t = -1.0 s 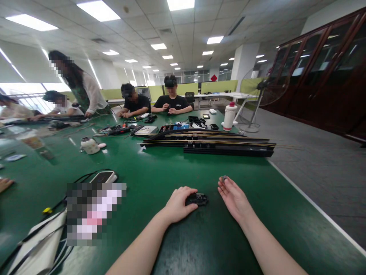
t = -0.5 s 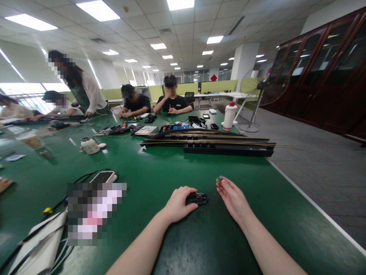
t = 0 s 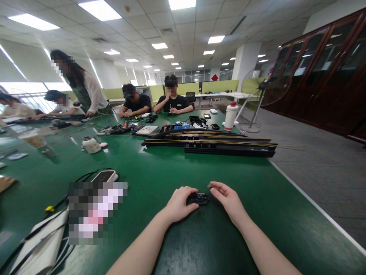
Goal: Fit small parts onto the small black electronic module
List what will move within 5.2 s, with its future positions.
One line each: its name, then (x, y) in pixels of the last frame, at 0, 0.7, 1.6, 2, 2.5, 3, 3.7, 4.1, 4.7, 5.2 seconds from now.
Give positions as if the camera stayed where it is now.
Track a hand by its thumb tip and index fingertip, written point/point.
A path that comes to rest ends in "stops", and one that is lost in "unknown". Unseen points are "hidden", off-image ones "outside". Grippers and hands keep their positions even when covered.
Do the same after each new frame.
small gray part: (209, 186) (199, 194) (199, 195) (200, 194) (200, 194) (201, 196) (200, 195) (200, 195) (204, 191) (210, 186)
left hand: (197, 207)/(198, 192) (197, 206)/(199, 193) (194, 199)/(198, 189) (194, 197)/(197, 189) (194, 196)/(197, 189) (195, 201)/(197, 189) stops
right hand: (210, 189)/(210, 184) (203, 205)/(198, 199) (205, 203)/(200, 192) (205, 202)/(200, 192) (205, 201)/(200, 192) (204, 201)/(201, 192) (203, 203)/(200, 198) (203, 204)/(200, 199) (206, 196)/(204, 191) (211, 189)/(211, 185)

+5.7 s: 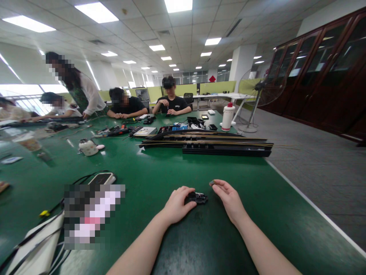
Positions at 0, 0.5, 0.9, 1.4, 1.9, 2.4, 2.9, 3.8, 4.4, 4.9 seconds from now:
small gray part: (212, 183) (214, 182) (217, 180) (219, 180) (218, 180) (213, 183) (200, 192) stops
left hand: (195, 204)/(197, 190) (194, 203)/(196, 191) (195, 204)/(196, 191) (195, 204)/(196, 191) (195, 203)/(196, 191) (195, 204)/(196, 190) (194, 203)/(196, 191) (194, 203)/(196, 190) (191, 199)/(195, 188) (189, 195)/(194, 188)
right hand: (213, 185)/(213, 182) (218, 182)/(217, 179) (220, 182)/(219, 178) (222, 181)/(221, 178) (221, 181)/(221, 177) (216, 183)/(214, 180) (203, 197)/(200, 191) (202, 204)/(198, 191) (203, 201)/(199, 190) (203, 200)/(199, 191)

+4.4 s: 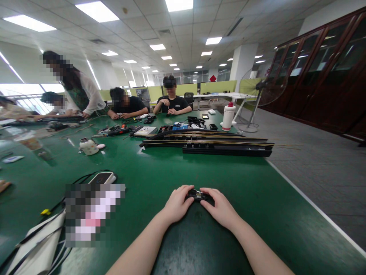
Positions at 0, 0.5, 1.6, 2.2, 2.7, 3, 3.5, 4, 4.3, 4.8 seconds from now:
small gray part: (198, 192) (199, 193) (199, 193) (198, 193) (199, 193) (202, 190) (208, 185) (212, 183) stops
right hand: (203, 201)/(199, 190) (203, 199)/(199, 190) (204, 197)/(200, 190) (202, 202)/(198, 194) (203, 200)/(200, 194) (204, 196)/(202, 190) (208, 190)/(210, 184) (214, 185)/(215, 181) (216, 184)/(216, 180) (217, 183)/(217, 180)

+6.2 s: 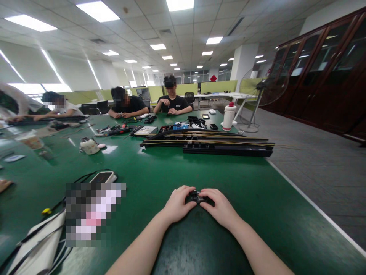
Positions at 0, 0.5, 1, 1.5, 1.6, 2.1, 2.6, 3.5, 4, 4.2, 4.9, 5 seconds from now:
small gray part: (198, 193) (198, 194) (198, 194) (199, 194) (199, 194) (199, 194) (199, 194) (200, 194) (204, 190) (206, 188) (211, 183) (212, 183)
left hand: (194, 203)/(196, 190) (194, 203)/(196, 190) (194, 202)/(197, 189) (192, 199)/(196, 188) (192, 199)/(196, 188) (192, 195)/(195, 188) (191, 194)/(195, 188) (195, 204)/(196, 190) stops
right hand: (202, 203)/(197, 197) (203, 204)/(198, 198) (203, 204)/(198, 192) (203, 201)/(199, 191) (203, 201)/(199, 191) (203, 200)/(199, 191) (202, 200)/(199, 193) (202, 201)/(200, 196) (204, 195)/(204, 190) (205, 192)/(206, 188) (213, 186)/(214, 182) (213, 185)/(214, 182)

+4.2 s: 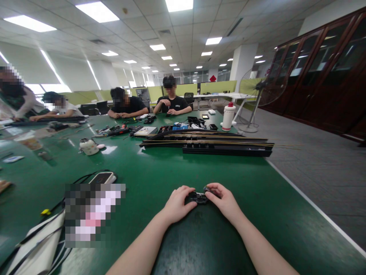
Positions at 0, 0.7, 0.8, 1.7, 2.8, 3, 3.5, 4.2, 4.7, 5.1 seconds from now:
small gray part: (205, 189) (211, 183) (212, 183) (212, 184) (205, 188) (202, 192) (198, 194) stops
right hand: (205, 193)/(206, 188) (213, 186)/(213, 183) (213, 185)/(214, 183) (215, 185)/(215, 181) (206, 193)/(205, 188) (204, 197)/(202, 191) (202, 206)/(198, 200) (203, 205)/(199, 192) stops

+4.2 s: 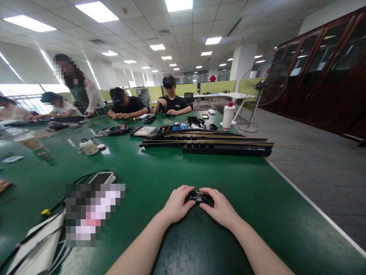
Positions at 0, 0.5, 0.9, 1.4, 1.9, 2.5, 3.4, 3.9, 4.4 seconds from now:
small gray part: (198, 193) (198, 193) (198, 193) (198, 193) (198, 193) (198, 195) (197, 195) (198, 195) (205, 189)
right hand: (203, 205)/(198, 192) (202, 202)/(199, 191) (202, 202)/(199, 191) (202, 202)/(199, 191) (202, 202)/(199, 191) (203, 202)/(199, 192) (201, 204)/(197, 197) (201, 203)/(198, 197) (205, 192)/(205, 188)

